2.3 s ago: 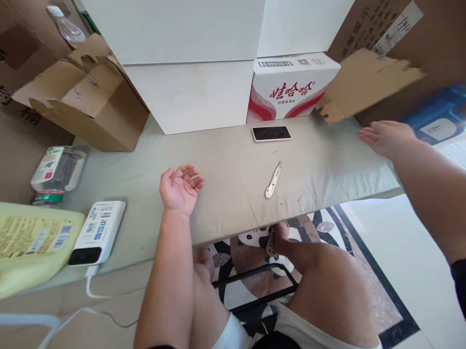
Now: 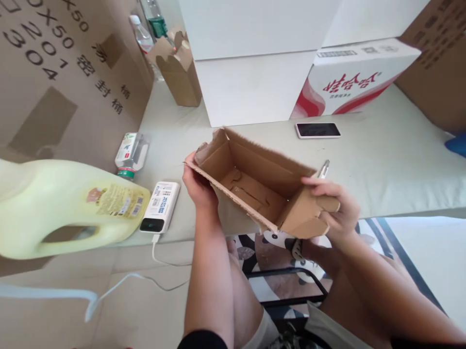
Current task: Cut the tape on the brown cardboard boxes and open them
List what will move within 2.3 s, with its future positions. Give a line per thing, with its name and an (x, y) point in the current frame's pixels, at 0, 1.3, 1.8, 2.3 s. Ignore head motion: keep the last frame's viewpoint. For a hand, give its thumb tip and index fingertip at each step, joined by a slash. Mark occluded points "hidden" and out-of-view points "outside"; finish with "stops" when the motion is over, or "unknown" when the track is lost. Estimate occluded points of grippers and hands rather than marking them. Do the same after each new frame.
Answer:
brown cardboard box with taped bottom: (256, 188) (246, 151) (286, 167) (270, 177)
left hand: (184, 161)/(202, 151) (222, 159)/(226, 158) (278, 188)/(266, 203) (272, 189)/(280, 176)
right hand: (312, 200)/(307, 194) (310, 199)/(296, 175) (342, 183)/(323, 168) (315, 198)/(302, 189)

